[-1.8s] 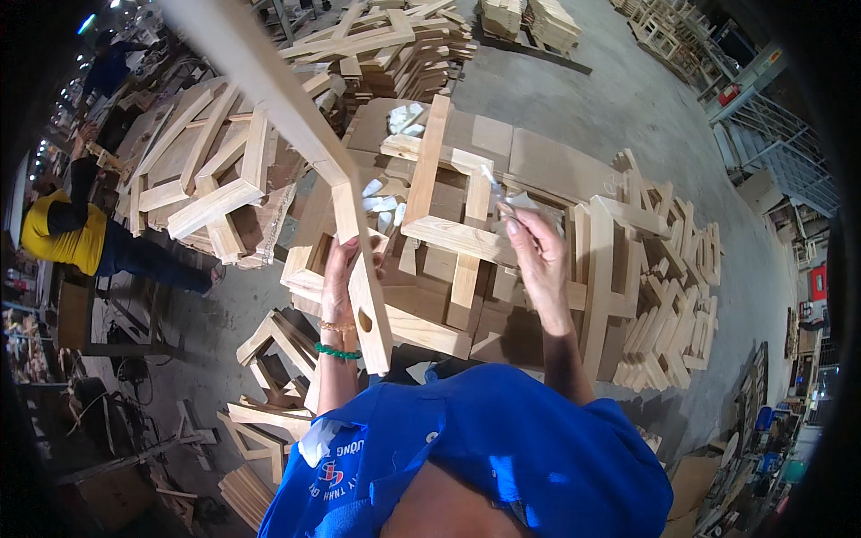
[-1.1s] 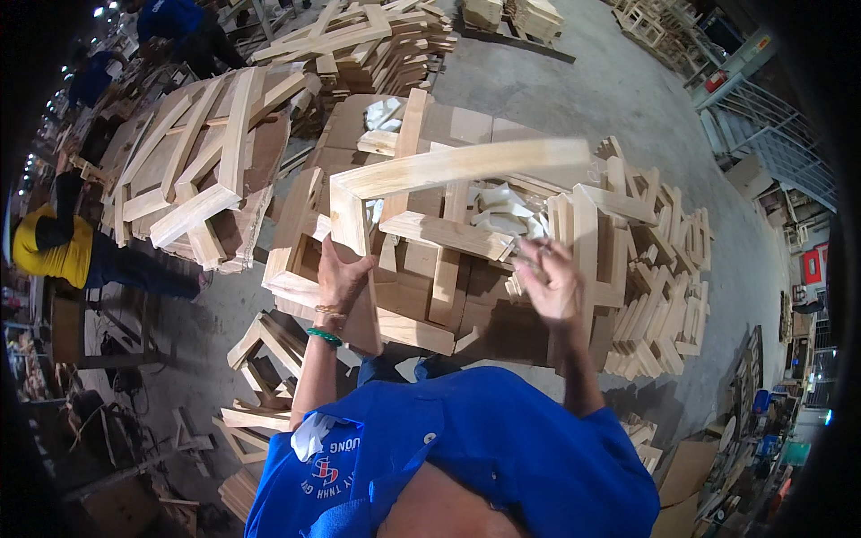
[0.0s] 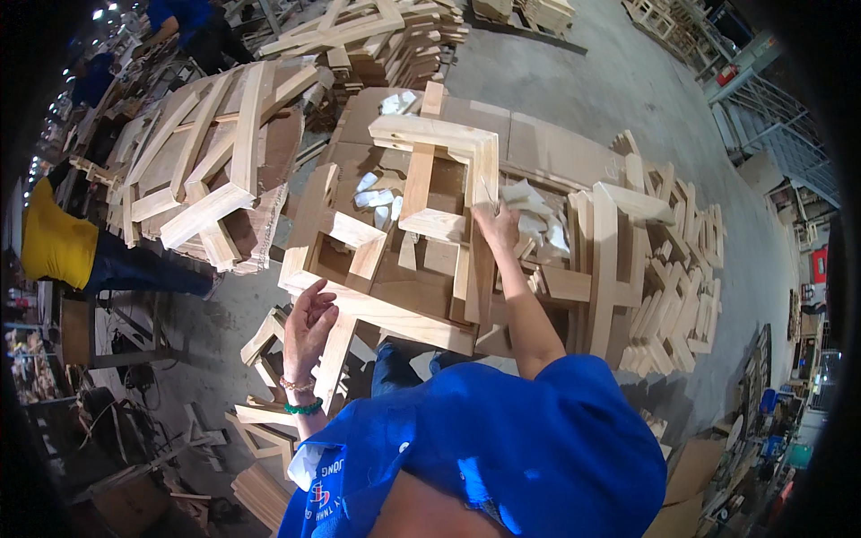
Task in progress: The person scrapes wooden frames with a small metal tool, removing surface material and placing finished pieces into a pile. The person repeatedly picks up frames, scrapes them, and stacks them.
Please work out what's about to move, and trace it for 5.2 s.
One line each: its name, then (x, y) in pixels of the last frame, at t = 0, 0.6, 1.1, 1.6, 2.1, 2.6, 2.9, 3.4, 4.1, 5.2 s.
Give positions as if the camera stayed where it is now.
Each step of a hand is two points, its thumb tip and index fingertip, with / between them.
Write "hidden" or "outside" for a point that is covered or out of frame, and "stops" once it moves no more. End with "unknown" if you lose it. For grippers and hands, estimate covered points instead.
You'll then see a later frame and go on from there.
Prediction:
small metal scraping tool: hidden (481, 271) (507, 259) (505, 274) (447, 169) (445, 206) (523, 225) (449, 268) (477, 295) (492, 310)
L-shaped wooden frame: (246, 141) (246, 141) (244, 121) (237, 104) (306, 158) (343, 165) (337, 167) (298, 216) (304, 198) (375, 199)
left hand: (334, 308)/(324, 280) (346, 298)/(337, 272) (266, 145)/(241, 144) (265, 122)/(264, 133) (271, 138)/(283, 139) (319, 148)/(327, 148) (242, 166)/(302, 149) (296, 188)/(294, 210) (312, 185)/(333, 207) (393, 146)/(384, 171)
right hand: (476, 207)/(499, 202) (463, 291)/(479, 277) (496, 272)/(506, 261) (506, 289)/(510, 279) (483, 214)/(476, 184) (474, 246)/(462, 218) (542, 263)/(539, 240) (507, 286)/(487, 268) (513, 309)/(501, 291) (494, 318)/(512, 248)

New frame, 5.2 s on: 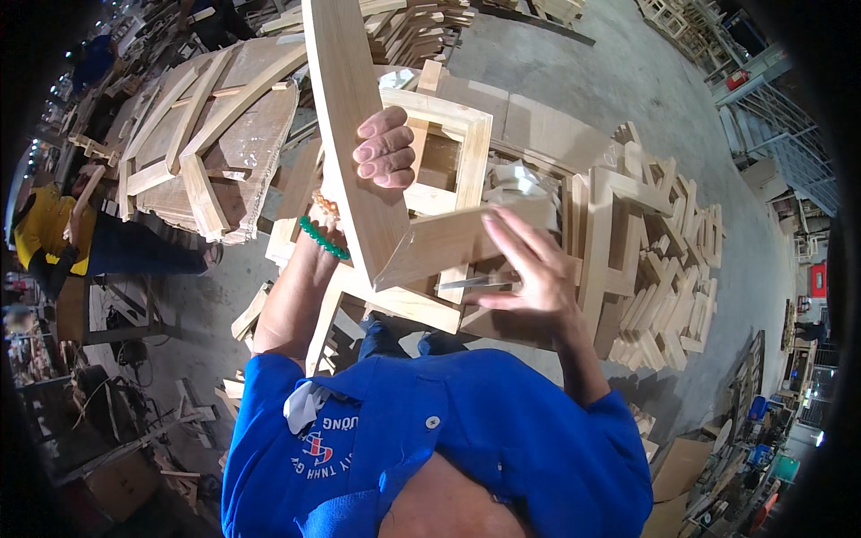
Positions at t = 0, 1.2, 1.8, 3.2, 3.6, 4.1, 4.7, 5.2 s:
small metal scraping tool: (471, 282) (501, 152) hidden hidden (306, 96) (362, 127) (438, 129) (370, 142)
L-shaped wooden frame: (361, 168) (415, 126) stops
L-shaped wooden frame: (229, 112) (229, 112) (229, 112) (307, 112) (383, 125) (389, 112) (260, 101) (263, 131)
left hand: (374, 111)/(364, 136) (273, 270)/(285, 265) (286, 272)/(300, 276) (266, 243)/(216, 218) (324, 263)/(263, 215) (333, 247)/(281, 207) (305, 218)/(364, 187) (313, 238)/(369, 203)
right hand: (474, 292)/(494, 218) (499, 155)/(505, 158) (437, 216)/(451, 176) (368, 151)/(322, 136) (375, 87)/(330, 89) (431, 126)/(395, 117) (462, 173)/(456, 146) (403, 176)/(391, 156)

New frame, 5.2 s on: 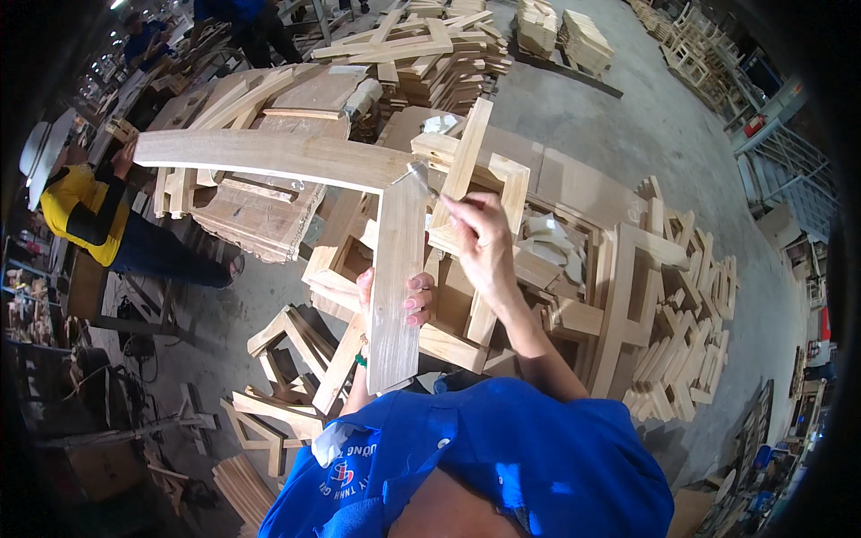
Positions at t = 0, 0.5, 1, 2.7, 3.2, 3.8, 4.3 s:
small metal scraping tool: (428, 186) (527, 247) (571, 302) hidden hidden hidden hidden
L-shaped wooden frame: (460, 172) (460, 172) (460, 172) (477, 154) (619, 257) (588, 496) (591, 442)
L-shaped wooden frame: (323, 159) (416, 108) (530, 256) (452, 529) outside outside outside
left hand: (365, 268)/(420, 243) (377, 263)/(349, 233) (424, 299)/(410, 245) (529, 194)/(528, 173) (663, 265)/(663, 257) (609, 515)/(608, 507) (604, 466)/(603, 456)
right hand: (454, 221)/(446, 202) (517, 273)/(515, 259) (570, 338)/(596, 284) (456, 511)/(449, 513) (426, 536)/(414, 528) (395, 534)/(382, 532) (449, 529)/(440, 515)

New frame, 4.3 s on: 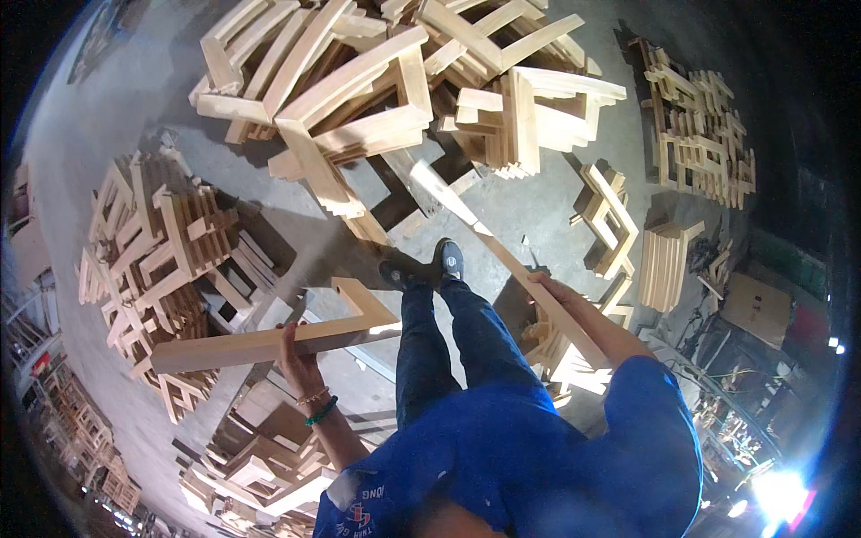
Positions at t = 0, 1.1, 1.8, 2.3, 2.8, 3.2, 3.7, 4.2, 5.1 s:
small metal scraping tool: hidden hidden (414, 192) (405, 202) (459, 251) (463, 248) (468, 243) (455, 235) (443, 215)
L-shaped wooden frame: (296, 340) (321, 336) (335, 324) (349, 305) (377, 285) (401, 236) (438, 213) (435, 217) (430, 194)
L-shaped wooden frame: (529, 280) (411, 216) (404, 193) (404, 186) stops
left hand: (284, 331)/(281, 324) (312, 341)/(301, 338) (325, 337)/(312, 337) (344, 324)/(326, 322) (362, 312)/(344, 299) (392, 263)/(389, 265) (362, 306)/(349, 309) (347, 270)/(351, 270) (361, 238)/(357, 241)
right hand: (527, 277)/(521, 285) (405, 225)/(403, 227) (397, 197)/(396, 197) (390, 210)/(396, 217) (458, 251)/(452, 258) (447, 278)/(445, 259) (452, 257)/(451, 257) (438, 239)/(435, 243) (431, 214)/(436, 221)

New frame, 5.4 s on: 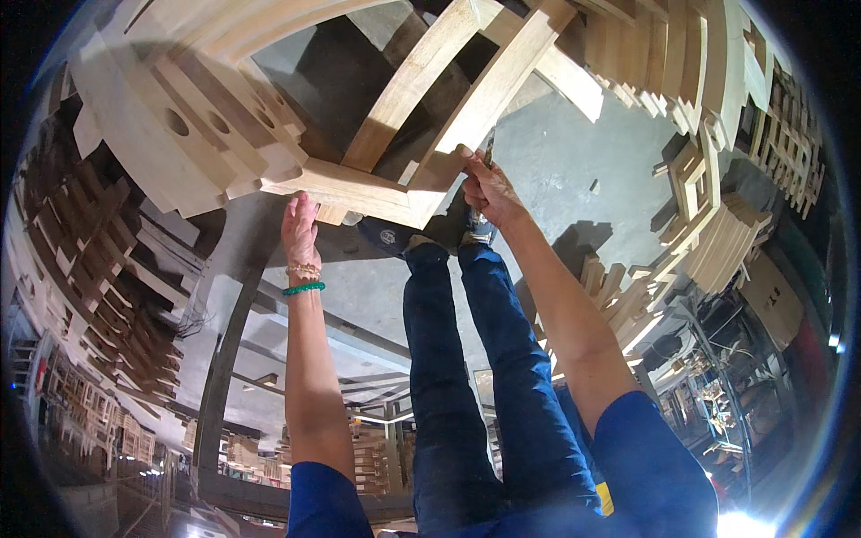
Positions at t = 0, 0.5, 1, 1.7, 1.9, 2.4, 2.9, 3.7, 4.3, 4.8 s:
small metal scraping tool: (488, 148) (483, 155) hidden hidden hidden hidden hidden hidden (682, 492) (702, 379)
L-shaped wooden frame: hidden hidden hidden outside outside outside outside hidden outside (658, 447)
L-shaped wooden frame: hidden hidden hidden (393, 528) (393, 528) (393, 528) (393, 528) (381, 537) outside outside
left hand: (301, 194)/(300, 189) (298, 189)/(298, 188) (411, 305)/(410, 291) outside/(391, 528) outside (380, 530)/(394, 517) outside (370, 531)/(373, 525) (376, 534)/(375, 524) outside
right hand: (462, 149)/(463, 158) (459, 150)/(458, 160) (527, 304)/(532, 304) (586, 285)/(595, 269) (557, 310)/(571, 276) (495, 462)/(506, 423) outside outside (662, 503)/(666, 484) (676, 382)/(659, 377)

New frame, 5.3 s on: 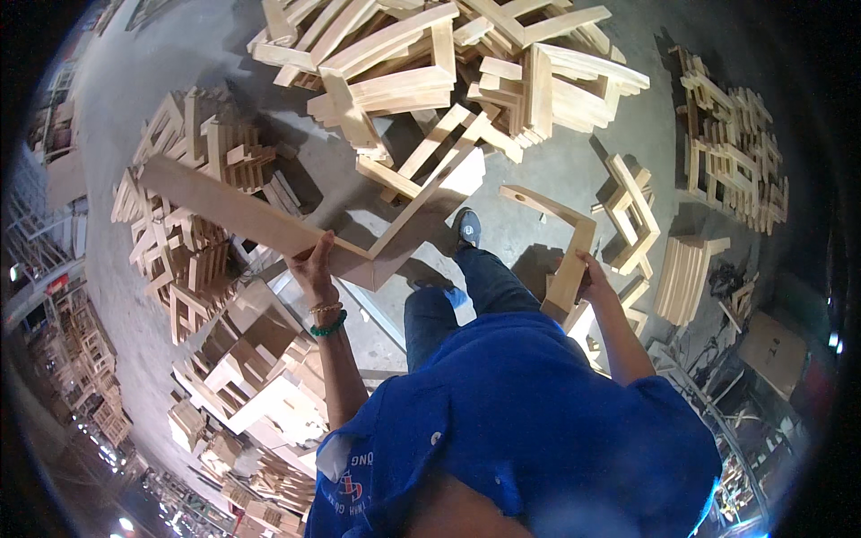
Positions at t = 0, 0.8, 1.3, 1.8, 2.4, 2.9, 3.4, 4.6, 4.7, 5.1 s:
small metal scraping tool: (595, 253) hidden hidden hidden hidden hidden hidden hidden (465, 181) hidden
L-shaped wooden frame: (572, 269) (561, 306) (526, 243) (547, 269) (544, 282) (539, 279) (538, 258) (444, 219) (442, 199) (441, 170)
L-shaped wooden frame: (296, 239) (416, 161) (344, 188) (398, 185) (429, 147) (432, 149) (426, 151) (422, 134) stops
left hand: (324, 235)/(304, 231) (434, 210)/(432, 188) (369, 226)/(363, 214) (371, 194)/(386, 192) (417, 133)/(434, 147) (433, 144)/(436, 150) (370, 186)/(379, 194) (350, 230)/(361, 228) (355, 221)/(364, 217) (369, 183)/(369, 185)
right hand: (578, 248)/(561, 254) (568, 303)/(554, 301) (534, 262)/(520, 268) (554, 276)/(540, 286) (549, 295)/(534, 304) (539, 296)/(526, 306) (538, 285)/(534, 294) (478, 192)/(459, 183) (471, 155)/(458, 163) (466, 165)/(457, 156)

